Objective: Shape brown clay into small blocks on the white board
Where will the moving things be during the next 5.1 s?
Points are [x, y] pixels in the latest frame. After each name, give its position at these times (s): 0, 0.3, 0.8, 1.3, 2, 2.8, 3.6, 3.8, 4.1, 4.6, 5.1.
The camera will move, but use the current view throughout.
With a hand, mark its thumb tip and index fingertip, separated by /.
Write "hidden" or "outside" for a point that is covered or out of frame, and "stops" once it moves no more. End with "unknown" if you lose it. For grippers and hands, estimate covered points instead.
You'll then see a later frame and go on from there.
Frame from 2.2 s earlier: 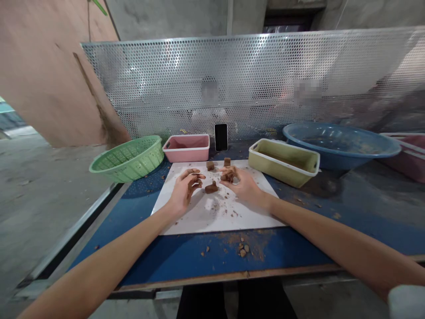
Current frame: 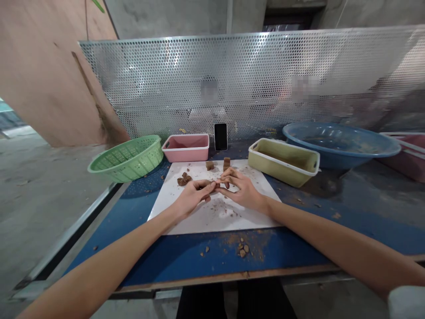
left hand: [217, 182]/[219, 189] [211, 187]/[211, 176] [206, 190]/[209, 179] [205, 192]/[210, 185] [198, 185]/[202, 176] [199, 186]/[203, 177] [214, 186]/[214, 192] [214, 187]/[214, 192] [213, 188]/[214, 192] stops

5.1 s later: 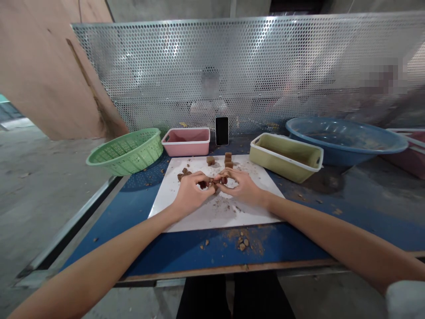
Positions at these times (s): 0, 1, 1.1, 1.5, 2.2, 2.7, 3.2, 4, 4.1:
left hand: [213, 186]/[214, 188] [209, 181]/[211, 183] [208, 180]/[210, 181] [204, 183]/[205, 185] [201, 183]/[205, 178] stops
right hand: [218, 184]/[216, 182] [220, 179]/[216, 175] [220, 178]/[217, 176] [222, 174]/[226, 179] [220, 184]/[217, 184] stops

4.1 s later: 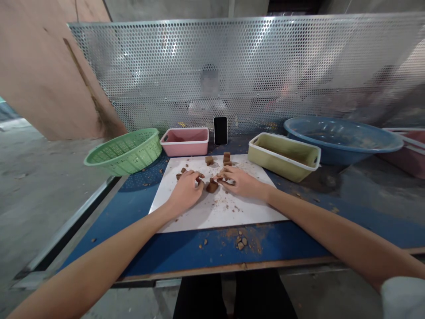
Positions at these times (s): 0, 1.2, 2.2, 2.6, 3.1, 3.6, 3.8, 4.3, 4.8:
left hand: [201, 182]/[204, 180] [200, 181]/[204, 181] [201, 182]/[205, 181] [202, 183]/[205, 182] [217, 191]/[207, 192] [217, 190]/[208, 194] [216, 189]/[207, 192] [211, 188]/[209, 192] [208, 182]/[208, 188]
right hand: [219, 182]/[216, 182] [222, 173]/[228, 180] [218, 184]/[216, 181] [219, 184]/[216, 182] [219, 183]/[215, 183] [218, 184]/[218, 185] [220, 185]/[218, 177] [218, 190]/[222, 182] [216, 186]/[217, 180]

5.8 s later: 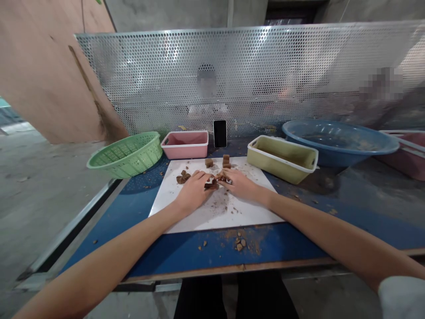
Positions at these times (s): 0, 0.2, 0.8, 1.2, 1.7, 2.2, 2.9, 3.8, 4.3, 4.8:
right hand: [218, 182]/[217, 182] [217, 182]/[218, 182] [216, 181]/[219, 181] [217, 182]/[218, 182] [257, 140]/[268, 146] unknown

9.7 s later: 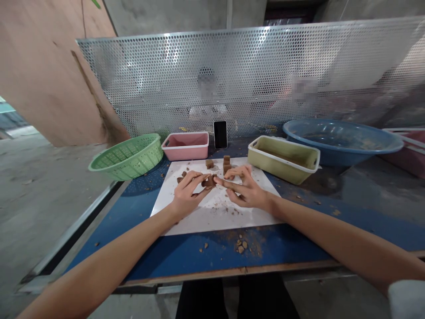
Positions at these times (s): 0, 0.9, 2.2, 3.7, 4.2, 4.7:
left hand: [211, 184]/[211, 177] [210, 184]/[211, 176] [210, 186]/[213, 178] [212, 189]/[214, 179] [217, 192]/[215, 173] [215, 192]/[215, 171]
right hand: [227, 187]/[217, 179] [230, 184]/[217, 177] [220, 188]/[219, 180] stops

